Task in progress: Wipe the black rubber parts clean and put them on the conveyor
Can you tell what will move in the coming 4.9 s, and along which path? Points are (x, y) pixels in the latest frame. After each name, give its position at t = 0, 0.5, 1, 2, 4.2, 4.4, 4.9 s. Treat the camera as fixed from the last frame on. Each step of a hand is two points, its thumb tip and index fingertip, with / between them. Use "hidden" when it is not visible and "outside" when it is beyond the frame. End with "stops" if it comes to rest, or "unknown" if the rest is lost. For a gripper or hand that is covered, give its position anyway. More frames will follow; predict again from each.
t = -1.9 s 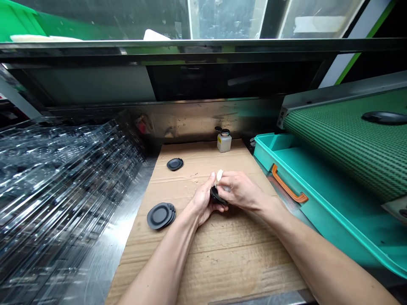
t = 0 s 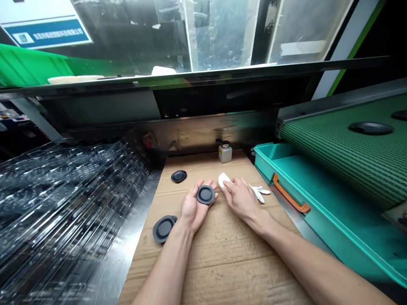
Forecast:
black round rubber part: (205, 195) (213, 192) (214, 197) (180, 172) stops
black round rubber part: (371, 128) (371, 128) (371, 128) (371, 128) (264, 163) (217, 191) (211, 191)
left hand: (200, 184)/(203, 179) (226, 196)/(209, 177) (223, 193)/(218, 194) (186, 177)/(179, 163) (276, 164)/(265, 151) (221, 188)/(219, 182) (203, 183)/(212, 179)

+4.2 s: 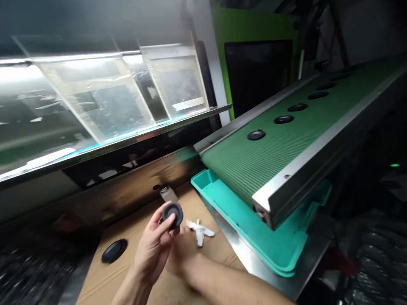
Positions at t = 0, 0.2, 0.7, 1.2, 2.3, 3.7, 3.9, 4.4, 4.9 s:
black round rubber part: (172, 215) (149, 262) (148, 262) (150, 256) (156, 262) (153, 257) (150, 258) (152, 261) (148, 265)
cream half-round sponge: hidden (165, 238) (168, 233) (170, 236) hidden (171, 240) (171, 240) (140, 275) (149, 256)
white cloth rag: (200, 230) (200, 230) (200, 230) (200, 230) (150, 248) (179, 224) (193, 229) stops
left hand: (177, 215)/(174, 202) (149, 257)/(149, 248) (130, 260)/(141, 250) (133, 259)/(145, 247) (145, 257)/(151, 253) (137, 261)/(146, 251) (135, 261)/(144, 250) (136, 260)/(142, 249) (140, 257)/(149, 247)

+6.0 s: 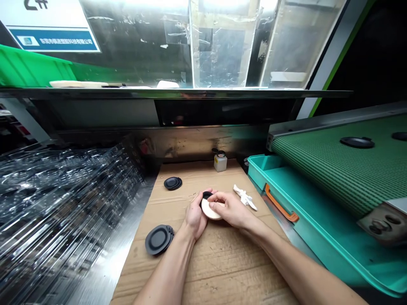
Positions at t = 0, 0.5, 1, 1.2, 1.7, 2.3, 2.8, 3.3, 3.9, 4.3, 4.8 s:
cream half-round sponge: (211, 209) (211, 193) (214, 194) (216, 189) (215, 191) (213, 206) (221, 201) (214, 207) (214, 204) (216, 202) (210, 208)
right hand: (213, 204)/(208, 204) (214, 194)/(210, 189) (216, 194)/(214, 190) (213, 196)/(215, 191) (211, 197)/(215, 193) (216, 202)/(211, 201) (219, 200)/(214, 199) (218, 201)/(214, 202) (216, 198)/(213, 199) (218, 198)/(216, 200) (216, 197)/(212, 197)

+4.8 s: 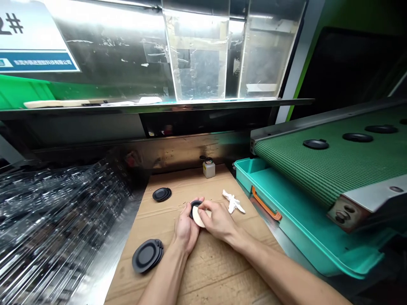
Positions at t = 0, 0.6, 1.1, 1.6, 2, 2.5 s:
black round rubber part: (196, 209) (195, 208) (203, 206) (205, 209) (201, 224) (197, 242)
cream half-round sponge: (199, 216) hidden hidden hidden (213, 203) (213, 205)
left hand: (190, 202)/(197, 197) (187, 202)/(193, 194) (215, 211)/(195, 187) (215, 214)/(196, 189) (202, 208)/(199, 212) (200, 250)/(202, 222)
right hand: (204, 204)/(201, 205) (209, 204)/(206, 204) (209, 209)/(207, 207) (210, 211)/(207, 208) (215, 200)/(215, 200) (215, 201)/(214, 200)

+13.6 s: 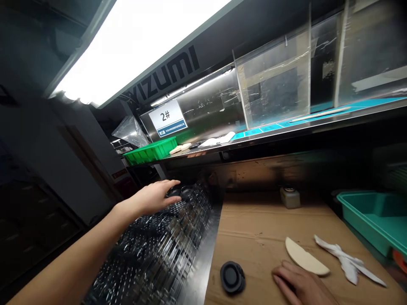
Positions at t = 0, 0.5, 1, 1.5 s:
cream half-round sponge: (305, 258) (305, 258) (287, 243) (279, 238)
left hand: (179, 200)/(180, 183) (244, 289)/(226, 252) (238, 288)/(224, 251) (240, 284)/(228, 250)
right hand: (277, 277)/(275, 283) (283, 277)/(285, 283) (293, 252)/(286, 239) (287, 255)/(278, 239)

